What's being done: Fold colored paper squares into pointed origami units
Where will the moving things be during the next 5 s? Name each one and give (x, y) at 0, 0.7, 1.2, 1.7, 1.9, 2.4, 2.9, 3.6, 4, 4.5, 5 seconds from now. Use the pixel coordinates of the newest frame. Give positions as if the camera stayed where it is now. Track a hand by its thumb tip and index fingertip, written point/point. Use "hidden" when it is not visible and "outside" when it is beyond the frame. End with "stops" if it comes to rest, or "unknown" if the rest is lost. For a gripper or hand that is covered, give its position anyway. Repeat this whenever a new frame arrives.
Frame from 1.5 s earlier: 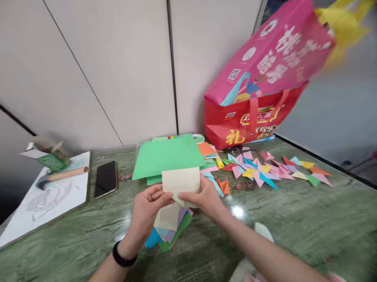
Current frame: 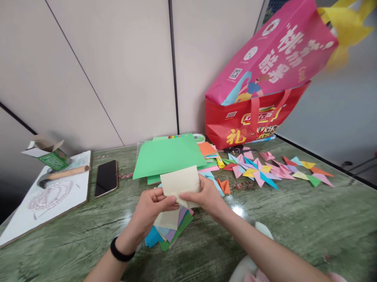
cream paper square being folded: (180, 183) (178, 187) (177, 187) (176, 182) (176, 181) (175, 181) (173, 179) (177, 186) (181, 197) (177, 205) (177, 211)
left hand: (179, 197)/(181, 192) (180, 202)/(183, 194) (182, 201)/(183, 202) (179, 193)/(180, 190) (179, 194)/(180, 188) (179, 193)/(180, 187) (176, 192)/(178, 189) (177, 195)/(176, 193) (177, 196)/(175, 195) (174, 191)/(176, 193) (174, 190)/(177, 194)
right hand: (180, 196)/(182, 179) (180, 200)/(182, 181) (180, 197)/(185, 180) (178, 196)/(194, 166) (177, 197)/(192, 167) (181, 196)/(191, 169) (183, 193)/(191, 169) (202, 163)/(202, 159) (187, 186)/(185, 173) (183, 187)/(174, 181) (178, 195)/(174, 190)

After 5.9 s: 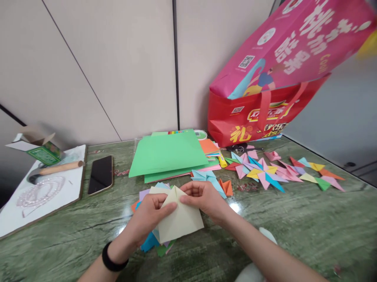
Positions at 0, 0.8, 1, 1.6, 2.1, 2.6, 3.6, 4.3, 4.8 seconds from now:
cream paper square being folded: (179, 217) (178, 219) (178, 219) (179, 222) (179, 224) (179, 221) (174, 210) (182, 219) (181, 223)
left hand: (181, 205)/(184, 207) (180, 203)/(177, 215) (180, 204)/(176, 215) (181, 209)/(171, 220) (183, 211)/(175, 222) (182, 206)/(174, 217) (174, 196)/(173, 200) (184, 207)/(179, 205) (179, 197)/(176, 202)
right hand: (179, 198)/(179, 193) (176, 202)/(178, 196) (176, 202)/(177, 196) (177, 197)/(176, 197) (178, 197)/(179, 200) (177, 196)/(182, 203) (181, 189)/(184, 195) (183, 195)/(182, 198) (182, 198)/(180, 201)

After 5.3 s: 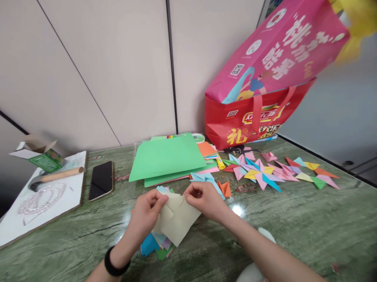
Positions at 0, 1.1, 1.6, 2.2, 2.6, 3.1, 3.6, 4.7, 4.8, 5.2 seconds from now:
cream paper square being folded: (178, 217) (176, 182) (175, 178) (179, 178) (179, 179) (177, 179) (177, 179) (180, 180) stops
left hand: (169, 196)/(164, 207) (170, 198)/(169, 193) (168, 197)/(170, 194) (172, 198)/(171, 195) (170, 197)/(167, 189) (168, 194)/(167, 188) (168, 192)/(165, 180) (170, 196)/(167, 190) stops
right hand: (188, 197)/(185, 202) (186, 196)/(182, 199) (180, 193)/(184, 194) (180, 194)/(183, 191) (180, 193)/(183, 193) (181, 193)/(183, 193) (181, 195)/(183, 193) (178, 197)/(186, 200) (178, 196)/(186, 199) (179, 194)/(185, 199)

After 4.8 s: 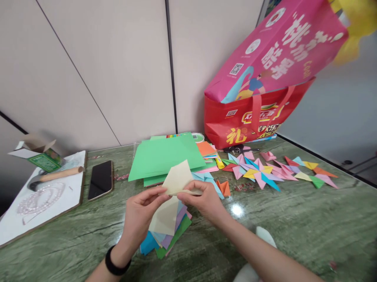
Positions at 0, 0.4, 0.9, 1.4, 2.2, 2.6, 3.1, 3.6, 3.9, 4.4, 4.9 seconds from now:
left hand: (168, 196)/(165, 189) (167, 195)/(165, 189) (169, 196)/(165, 188) (168, 195)/(165, 189) (169, 195)/(167, 190) (174, 198)/(158, 174) (175, 201)/(174, 193) (175, 201)/(174, 194) (176, 201)/(177, 194) (177, 201)/(177, 196) (178, 202)/(176, 197)
right hand: (177, 196)/(184, 199) (178, 193)/(184, 199) (179, 192)/(183, 197) (180, 191)/(187, 195) (181, 189)/(188, 190) (179, 193)/(187, 192) (177, 195)/(185, 193) (178, 194)/(187, 176) stops

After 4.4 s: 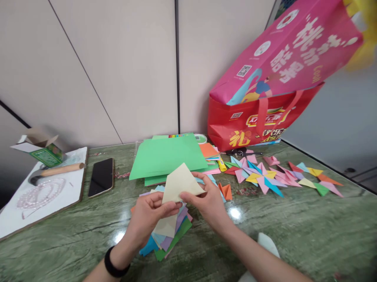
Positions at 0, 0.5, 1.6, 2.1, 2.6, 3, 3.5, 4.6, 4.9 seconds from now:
cream paper square being folded: (181, 184) (181, 185) (180, 186) (180, 186) (179, 186) (174, 184) (174, 183) (184, 202) (180, 203)
left hand: (179, 202)/(179, 197) (181, 204)/(178, 198) (180, 204)/(181, 201) (180, 204)/(180, 200) (180, 203)/(179, 201) (176, 199)/(176, 198) (176, 200)/(176, 197) (183, 213)/(181, 214) (172, 195)/(173, 198)
right hand: (182, 194)/(190, 176) (182, 194)/(191, 175) (181, 197)/(187, 177) (184, 200)/(189, 173) (185, 200)/(189, 174) (193, 189)/(198, 169) (185, 193)/(190, 175) (187, 193)/(183, 182) (187, 197)/(181, 185)

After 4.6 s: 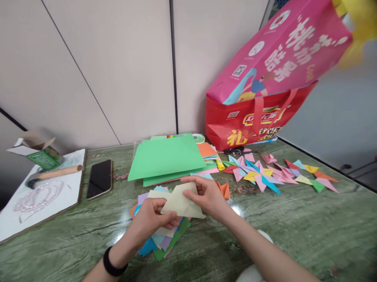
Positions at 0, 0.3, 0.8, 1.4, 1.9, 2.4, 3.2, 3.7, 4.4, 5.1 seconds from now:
cream paper square being folded: (182, 202) (178, 203) (178, 219) (177, 225) (172, 213) (170, 216) (172, 217) (171, 221) (175, 217) (175, 221)
left hand: (181, 213)/(179, 214) (170, 195)/(172, 198) (177, 202)/(180, 207) (180, 209)/(179, 221) (172, 197)/(174, 201) (173, 198)/(174, 201) (175, 200)/(176, 199) (178, 205)/(175, 209) (181, 205)/(178, 208) (183, 211)/(175, 217)
right hand: (185, 193)/(181, 182) (185, 197)/(179, 185) (176, 200)/(174, 199) (174, 203)/(180, 209) (179, 199)/(179, 196) (171, 206)/(176, 202) (176, 200)/(172, 197) (171, 208)/(173, 203) (174, 205)/(180, 202) (175, 200)/(180, 199)

